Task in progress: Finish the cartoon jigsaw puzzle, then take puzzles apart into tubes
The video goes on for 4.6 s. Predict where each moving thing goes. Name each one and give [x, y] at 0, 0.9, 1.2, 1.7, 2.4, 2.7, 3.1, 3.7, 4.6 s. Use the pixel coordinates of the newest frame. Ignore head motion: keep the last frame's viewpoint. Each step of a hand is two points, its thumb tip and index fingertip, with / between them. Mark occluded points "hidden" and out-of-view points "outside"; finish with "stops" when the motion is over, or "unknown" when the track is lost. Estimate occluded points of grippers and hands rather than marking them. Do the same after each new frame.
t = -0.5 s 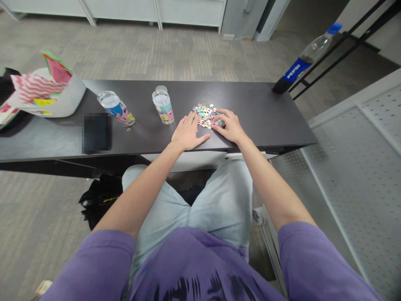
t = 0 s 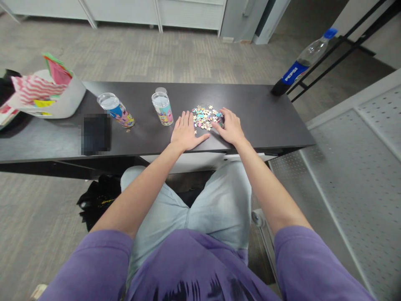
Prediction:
pile of small jigsaw puzzle pieces: [207, 118] [203, 120] [200, 120] [201, 122] [201, 122] [202, 122] [201, 121] [200, 121] [195, 120]
left hand: [208, 134]/[191, 112] [208, 106]/[203, 102] [203, 122]/[199, 112] [199, 139]/[194, 122] [199, 140]/[192, 122] [199, 140]/[192, 122] [199, 140]/[193, 122] [200, 136]/[189, 116] [199, 139]/[196, 122]
right hand: [209, 122]/[216, 111] [197, 130]/[197, 110] [199, 125]/[197, 118] [203, 121]/[201, 119] [203, 113]/[207, 114] [204, 113]/[209, 114] [204, 115]/[209, 116] [192, 135]/[199, 111] [200, 125]/[201, 124]

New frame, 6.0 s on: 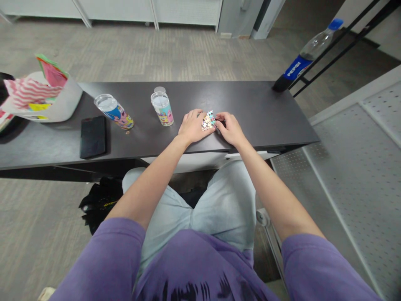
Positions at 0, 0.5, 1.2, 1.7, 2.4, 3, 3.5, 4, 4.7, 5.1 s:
pile of small jigsaw puzzle pieces: [209, 120] [211, 122] [203, 127] [198, 131] [193, 127] [191, 129] [194, 130] [178, 126] stops
clear puzzle tube with pastel cartoon label: [162, 109] [162, 109] [162, 109] [162, 109] [162, 109] [162, 109] [164, 109] [172, 109] [177, 112] [176, 111]
left hand: [213, 129]/[208, 116] [210, 126]/[206, 119] [204, 132]/[200, 120] [199, 141]/[195, 127] [200, 143]/[197, 127] [199, 139]/[193, 123] [172, 117]/[158, 104] [172, 119]/[165, 102] [175, 122]/[171, 104] [177, 120]/[170, 105]
right hand: [215, 123]/[213, 118] [209, 131]/[212, 118] [210, 129]/[208, 122] [199, 138]/[203, 118] [193, 128]/[194, 123] [194, 125]/[194, 124] [203, 98]/[208, 104] [212, 76]/[212, 96] [211, 65]/[193, 80] [205, 66]/[189, 81]

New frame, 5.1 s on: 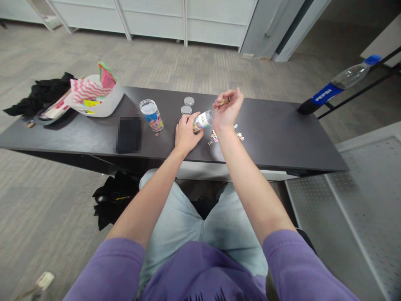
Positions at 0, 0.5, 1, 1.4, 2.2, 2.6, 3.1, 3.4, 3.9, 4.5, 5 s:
pile of small jigsaw puzzle pieces: [214, 136] [214, 136] [226, 139] [225, 137] stops
clear puzzle tube with pastel cartoon label: [204, 121] [202, 119] [192, 116] [192, 116] [191, 116] [191, 117] [193, 117] [194, 117] [195, 117] [200, 119] [205, 120]
left hand: [202, 129]/[198, 115] [203, 127]/[197, 115] [201, 126]/[190, 119] [200, 125]/[188, 118] [199, 125]/[187, 118] [199, 126]/[187, 118] [199, 126]/[188, 118] [200, 126]/[189, 117] [200, 123]/[191, 116] [204, 126]/[196, 117] [203, 130]/[198, 118]
right hand: [242, 86]/[222, 96] [247, 83]/[226, 93] [219, 150]/[232, 133] [227, 140]/[229, 134] [227, 135]/[227, 134] [223, 133]/[226, 134] [224, 124]/[233, 128] [249, 101]/[249, 116] [246, 106]/[248, 111] [240, 87]/[235, 96] [248, 76]/[229, 90]

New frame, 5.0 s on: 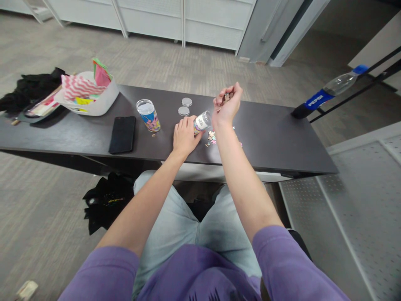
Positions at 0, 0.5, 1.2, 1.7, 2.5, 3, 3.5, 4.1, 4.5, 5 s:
pile of small jigsaw puzzle pieces: [212, 138] [212, 138] [212, 138] [212, 138] [220, 137] [223, 140] [223, 139] [224, 140] [227, 139] [231, 139]
clear puzzle tube with pastel cartoon label: [202, 122] [202, 121] [201, 121] [192, 118] [191, 119] stops
left hand: [201, 131]/[196, 119] [201, 131]/[195, 119] [201, 130]/[194, 119] [198, 128]/[189, 119] [197, 130]/[187, 119] [194, 141]/[179, 121] [212, 146]/[207, 139] [216, 146]/[212, 141] [221, 141]/[218, 128] [222, 139]/[218, 132]
right hand: [246, 80]/[227, 92] [246, 82]/[224, 94] [247, 85]/[221, 95] [251, 96]/[241, 106] [220, 143]/[224, 139] [235, 146]/[238, 142] [237, 145]/[243, 148] [232, 141]/[237, 139] [225, 148]/[230, 136] [231, 141]/[234, 135]

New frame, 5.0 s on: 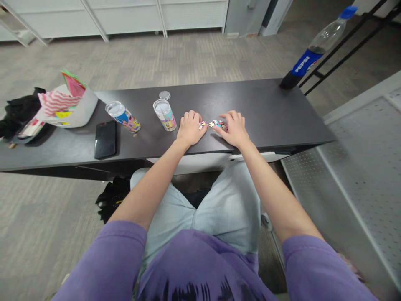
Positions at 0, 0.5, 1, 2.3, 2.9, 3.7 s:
pile of small jigsaw puzzle pieces: [213, 125] [215, 126] [211, 131] [202, 137] [203, 133] [201, 132]
left hand: [205, 126]/[201, 120] [212, 139]/[211, 126] [212, 150]/[206, 126] [200, 152]/[201, 141] [201, 140]/[198, 132] [176, 131]/[156, 114]
right hand: [213, 127]/[217, 120] [214, 152]/[201, 169] [204, 156]/[203, 166] [200, 139]/[197, 138] [202, 133]/[201, 133] [191, 106]/[198, 107]

